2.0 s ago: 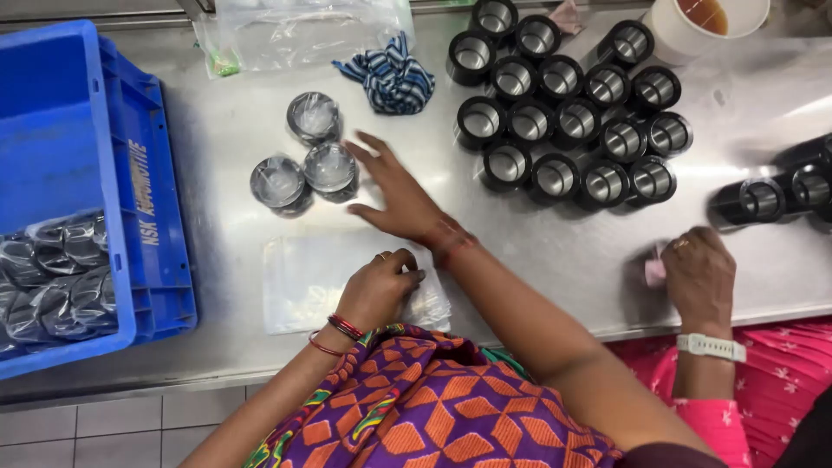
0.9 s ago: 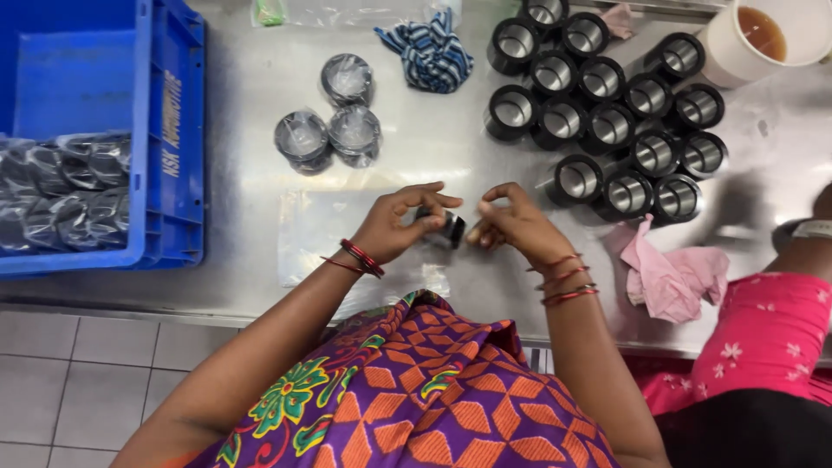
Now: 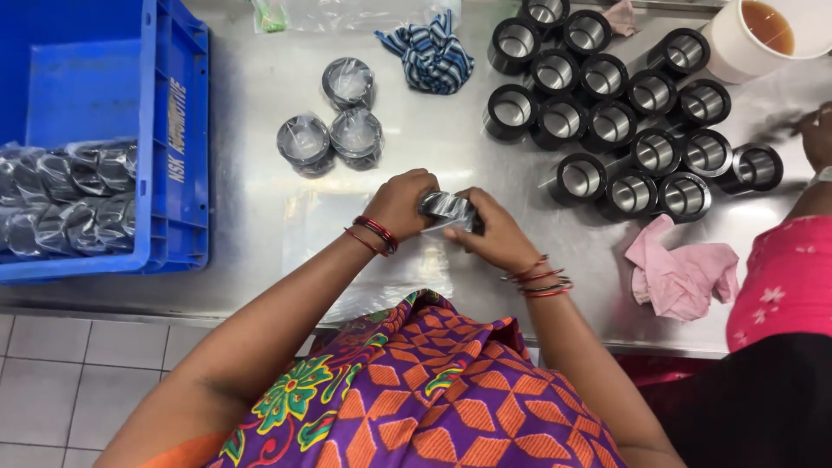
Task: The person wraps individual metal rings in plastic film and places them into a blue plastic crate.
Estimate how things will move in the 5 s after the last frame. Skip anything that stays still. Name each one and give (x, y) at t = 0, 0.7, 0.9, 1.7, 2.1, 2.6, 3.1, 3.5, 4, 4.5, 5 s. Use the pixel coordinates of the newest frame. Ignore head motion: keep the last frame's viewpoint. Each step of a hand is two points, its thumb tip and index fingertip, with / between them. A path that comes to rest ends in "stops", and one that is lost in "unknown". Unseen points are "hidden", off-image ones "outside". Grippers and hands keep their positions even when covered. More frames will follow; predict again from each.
black metal ring: (449, 211) (393, 111) stops
black metal ring: (511, 109) (492, 111) (498, 160) (438, 230) (434, 219) (475, 224) (462, 146) stops
black metal ring: (578, 178) (578, 178) (578, 178) (578, 178) (578, 178) (578, 178) (564, 180) (510, 236) (446, 227) (481, 231) (483, 234)
left hand: (433, 212)/(432, 197) (418, 249)/(414, 235) (417, 217)/(412, 218) (444, 207)/(442, 206) (423, 227)/(421, 195) (421, 239)/(416, 202) (449, 244)/(445, 231) (450, 230)/(446, 228) (450, 184)/(456, 179) (441, 232)/(442, 218) (440, 229)/(436, 228)
right hand: (446, 235)/(455, 210) (482, 152)/(491, 88) (480, 194)/(497, 134) (447, 268)/(446, 198) (431, 221)/(446, 208) (475, 224)/(487, 214) (530, 200)/(586, 163) (500, 256)/(515, 210) (480, 235)/(482, 216) (478, 246)/(495, 208) (505, 253)/(507, 226)

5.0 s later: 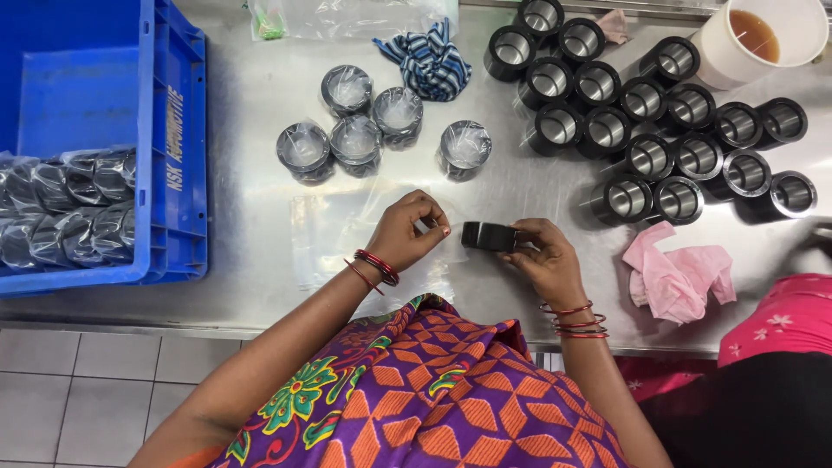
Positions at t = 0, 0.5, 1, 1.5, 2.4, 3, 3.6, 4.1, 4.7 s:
black metal ring: (489, 237) (478, 233) (476, 247) (462, 244) (441, 154) stops
black metal ring: (556, 127) (556, 127) (556, 127) (556, 127) (563, 131) (490, 242) (472, 237) (469, 234) (530, 174)
left hand: (446, 231)/(441, 229) (467, 237)/(464, 231) (461, 242)/(457, 227) (454, 247)/(452, 226) (450, 260)/(446, 248) (452, 231)/(454, 221) (454, 243)/(454, 214) (453, 243)/(451, 222) (476, 266)/(471, 254)
right hand: (510, 256)/(512, 229) (477, 248)/(497, 205) (462, 241)/(474, 228) (456, 260)/(464, 237) (533, 159)/(581, 117) (496, 255)/(508, 210) (461, 230)/(474, 222) (455, 250)/(468, 230) (589, 186)/(655, 172)

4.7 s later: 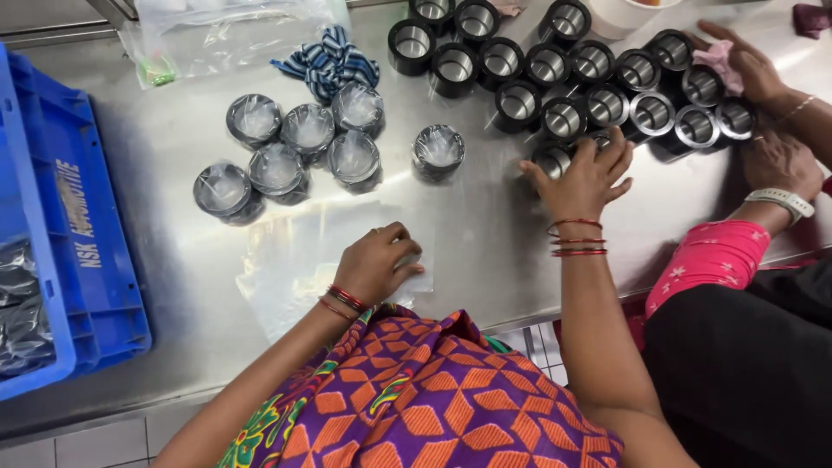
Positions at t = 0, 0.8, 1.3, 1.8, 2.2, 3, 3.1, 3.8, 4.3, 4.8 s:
plastic-wrapped metal ring: (224, 191) (224, 191) (224, 191) (224, 191) (224, 191) hidden hidden (285, 185) (71, 177) (87, 213)
plastic-wrapped metal ring: (278, 173) (278, 173) (278, 173) (278, 173) (278, 173) hidden hidden (306, 193) (137, 161) (123, 203)
black metal ring: (354, 160) (354, 160) (354, 160) (354, 160) (354, 160) (403, 157) (395, 155) (398, 163) (154, 159) (134, 199)
black metal ring: (551, 166) (425, 245) (435, 250) (390, 250) (402, 170) (408, 147) (399, 144) (402, 142) (198, 142) (161, 189)
left hand: (420, 269)/(413, 258) (422, 240)/(422, 235) (408, 275)/(402, 253) (393, 244)/(384, 225) (368, 240)/(347, 185) (370, 176)/(333, 122) (361, 163)/(350, 116) (325, 179)/(289, 141) (161, 160)/(131, 108) (90, 143)/(121, 154)
right hand: (514, 165)/(571, 138) (458, 220)/(463, 217) (639, 211)/(650, 172) (414, 279)/(403, 232) (417, 192)/(421, 165) (406, 178)/(426, 128) (396, 178)/(412, 121) (386, 162)/(406, 119) (194, 117)/(182, 79) (129, 153)/(133, 158)

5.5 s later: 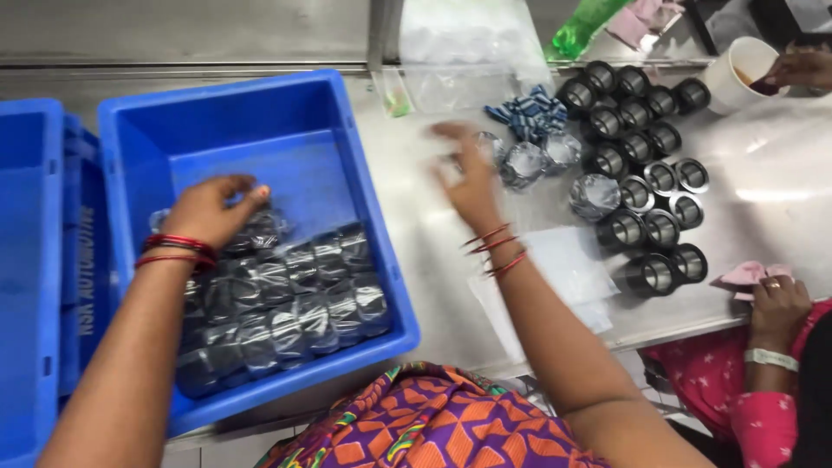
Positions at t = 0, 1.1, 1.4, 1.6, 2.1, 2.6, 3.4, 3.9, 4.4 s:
plastic-wrapped metal ring: (485, 149) (476, 189) (489, 190) (400, 207) (326, 224) (319, 221) hidden hidden hidden
plastic-wrapped metal ring: (175, 231) (214, 244) (214, 244) (214, 244) (214, 244) (214, 244) hidden hidden hidden
plastic-wrapped metal ring: (208, 229) (234, 232) (234, 232) hidden hidden hidden hidden hidden hidden
black metal ring: (523, 164) (530, 184) (526, 188) (428, 200) (342, 228) (342, 219) hidden hidden hidden
black metal ring: (559, 152) (560, 164) (586, 185) (474, 201) (365, 230) (361, 216) hidden hidden hidden
black metal ring: (241, 229) (261, 229) (261, 229) hidden hidden hidden hidden hidden hidden
black metal ring: (595, 196) (595, 196) (595, 196) (595, 196) (595, 196) (595, 196) (543, 195) (533, 194) (533, 194)
black metal ring: (268, 227) (286, 226) (286, 226) hidden hidden hidden hidden hidden hidden
black metal ring: (624, 230) (624, 230) (624, 230) (624, 230) (624, 230) (624, 230) (624, 230) (626, 239) (608, 248)
left hand: (271, 197)/(260, 193) (481, 212)/(476, 167) (501, 218)/(476, 149) (407, 245)/(414, 135) (322, 265)/(345, 197) (313, 257)/(320, 196) (542, 271)/(536, 245) (592, 272)/(583, 266) (550, 272)/(549, 264)
right hand: (426, 168)/(435, 128) (521, 190)/(542, 147) (538, 216)/(541, 137) (415, 251)/(433, 152) (349, 260)/(341, 197) (390, 261)/(376, 225) (531, 214)/(527, 192) (621, 274)/(614, 219) (606, 273)/(597, 227)

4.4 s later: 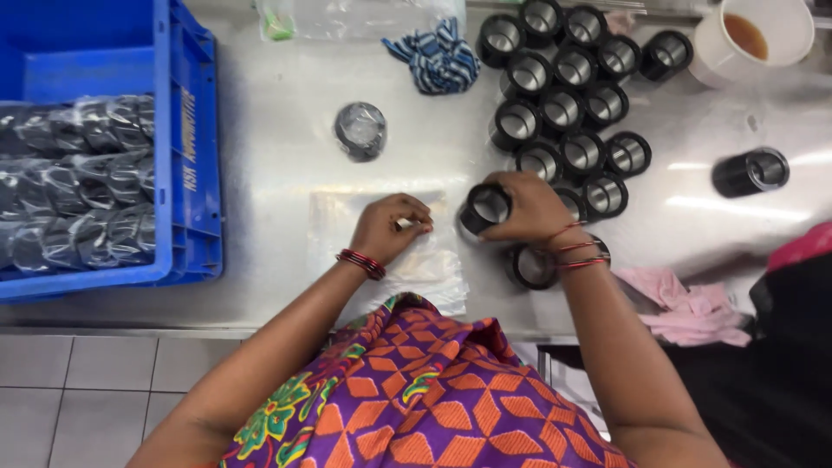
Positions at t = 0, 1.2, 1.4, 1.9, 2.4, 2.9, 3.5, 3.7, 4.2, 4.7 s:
black metal ring: (486, 208) (446, 204) (450, 202) (427, 141) stops
black metal ring: (533, 265) (533, 265) (533, 265) (530, 261) (526, 268) (453, 204) (468, 216) (465, 216) (496, 212) (477, 128)
black metal ring: (596, 249) (596, 249) (596, 249) (596, 249) (596, 249) (596, 249) (596, 249) (596, 249) (596, 249) (575, 256)
left hand: (429, 229)/(429, 219) (431, 207)/(433, 190) (431, 227)/(415, 192) (466, 221)/(465, 213) (450, 230)/(451, 224) (463, 198)/(461, 197) (463, 230)/(464, 187) (457, 233)/(456, 205) (451, 269)/(446, 237) (463, 242)/(456, 241)
right hand: (490, 237)/(492, 184) (431, 224)/(450, 202) (454, 209)/(463, 193) (518, 259)/(527, 220) (509, 296)/(529, 240) (513, 235)/(518, 215) (461, 218)/(477, 209) (464, 224)/(479, 207) (490, 223)/(505, 213) (544, 279)/(591, 242)

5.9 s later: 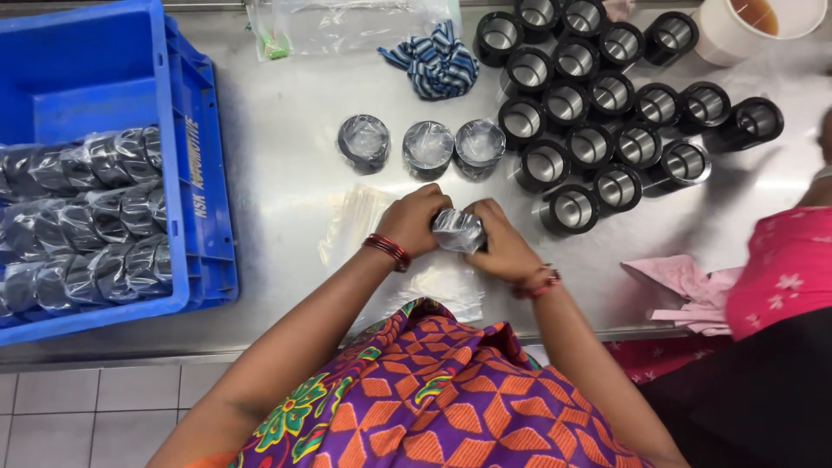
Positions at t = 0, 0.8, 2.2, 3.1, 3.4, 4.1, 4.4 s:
black metal ring: (364, 142) (364, 142) (364, 142) (369, 142) (374, 153) (441, 160) (385, 178)
black metal ring: (428, 148) (428, 148) (428, 148) (428, 148) (428, 148) (418, 168) (413, 176)
black metal ring: (459, 230) (472, 178) (472, 178) (472, 178) (471, 189) (475, 180) (444, 170)
black metal ring: (572, 209) (572, 209) (449, 250) (496, 160) (478, 176) (475, 170) (462, 166)
left hand: (446, 231)/(448, 213) (472, 277)/(470, 265) (447, 275)/(447, 225) (410, 193)/(397, 143) (394, 185)/(389, 129) (452, 173)/(462, 132) (423, 197)/(401, 155)
right hand: (458, 245)/(472, 215) (502, 202)/(511, 167) (463, 244)/(471, 230) (509, 176)/(514, 161) (467, 210)/(489, 160) (460, 202)/(488, 149) (450, 188)/(467, 140)

